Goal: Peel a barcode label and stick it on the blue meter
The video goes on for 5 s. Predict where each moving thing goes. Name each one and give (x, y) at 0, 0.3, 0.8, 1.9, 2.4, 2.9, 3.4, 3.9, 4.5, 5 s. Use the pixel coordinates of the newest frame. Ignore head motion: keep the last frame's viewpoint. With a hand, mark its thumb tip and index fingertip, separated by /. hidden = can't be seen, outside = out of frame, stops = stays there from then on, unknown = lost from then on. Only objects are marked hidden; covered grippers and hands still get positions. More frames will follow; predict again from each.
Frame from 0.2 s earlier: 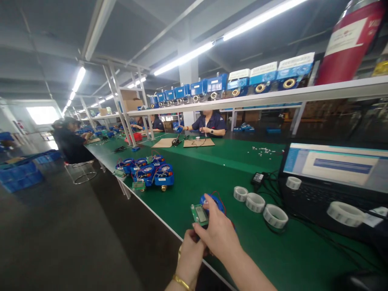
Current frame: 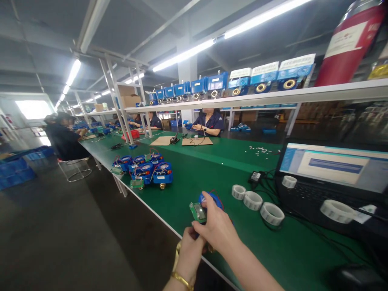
blue water meter with wired circuit board: (209, 213) (211, 221) (210, 218) (209, 204) stops
small roll of white barcode labels: (238, 192) (238, 192) (238, 192) (238, 192) (238, 192) (238, 192) (238, 192) (244, 199) (265, 250) (254, 232)
wider roll of white barcode labels: (272, 213) (272, 213) (272, 213) (272, 213) (273, 206) (276, 206) (277, 209) stops
left hand: (207, 229)/(200, 232) (201, 228)/(197, 230) (201, 226)/(197, 229) (197, 213)/(194, 214) (194, 212)/(190, 214) (198, 217)/(190, 218) (197, 224)/(186, 220) (198, 244)/(194, 245) (266, 248)/(262, 241) (256, 238)/(253, 230)
right hand: (199, 219)/(204, 192) (222, 189)/(217, 192) (223, 189)/(217, 194) (285, 219)/(281, 217) (283, 212)/(279, 213) (283, 214)/(279, 212) (252, 194)/(247, 188) (251, 197)/(248, 198) (274, 242)/(269, 242) (270, 251)/(264, 252)

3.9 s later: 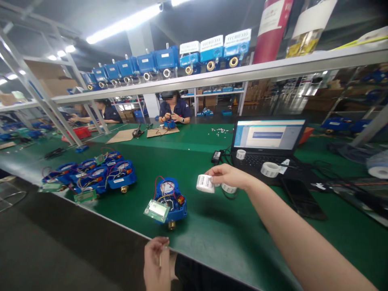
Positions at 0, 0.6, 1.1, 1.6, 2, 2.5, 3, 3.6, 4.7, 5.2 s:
small roll of white barcode labels: (206, 184) (221, 228) (212, 215) (207, 217) (206, 217) (211, 222) (205, 222) (209, 229) (205, 226) (203, 226)
left hand: (165, 246)/(162, 247) (222, 229)/(219, 223) (214, 223)/(212, 214) (206, 223)/(198, 210) (205, 222)/(199, 209) (213, 226)/(211, 215) (207, 224)/(206, 213) (214, 229)/(208, 216) (209, 226)/(202, 212) (208, 225)/(200, 210)
right hand: (210, 180)/(208, 181) (228, 220)/(224, 222) (226, 230)/(221, 233) (232, 229)/(231, 235) (237, 226)/(230, 228) (233, 228)/(229, 233) (237, 227)/(233, 232) (245, 226)/(238, 237) (240, 230)/(237, 236) (242, 226)/(237, 232)

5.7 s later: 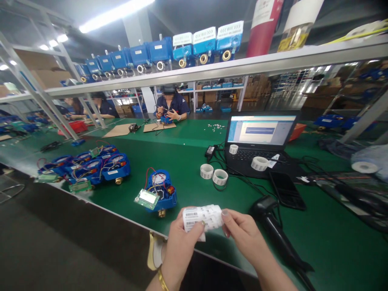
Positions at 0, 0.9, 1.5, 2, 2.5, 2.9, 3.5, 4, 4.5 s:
blue water meter with wired circuit board: (161, 192) (161, 192) (161, 192) (161, 192) (161, 192) (161, 192) (161, 192) (161, 195) (169, 199)
small roll of white barcode labels: (195, 220) (195, 220) (195, 220) (201, 223) (201, 222) (197, 209) (200, 181) stops
single white barcode label: hidden hidden hidden hidden hidden (227, 209) (232, 211) (207, 218) (176, 207)
left hand: (202, 222)/(202, 214) (201, 218)/(204, 211) (202, 221)/(207, 214) (203, 227)/(207, 218) (205, 217)/(208, 214) (201, 206)/(199, 201) (207, 204)/(206, 196) (146, 200)/(149, 204) (155, 194)/(163, 202)
right hand: (222, 211)/(226, 235) (225, 220)/(218, 215) (223, 226)/(219, 221) unknown

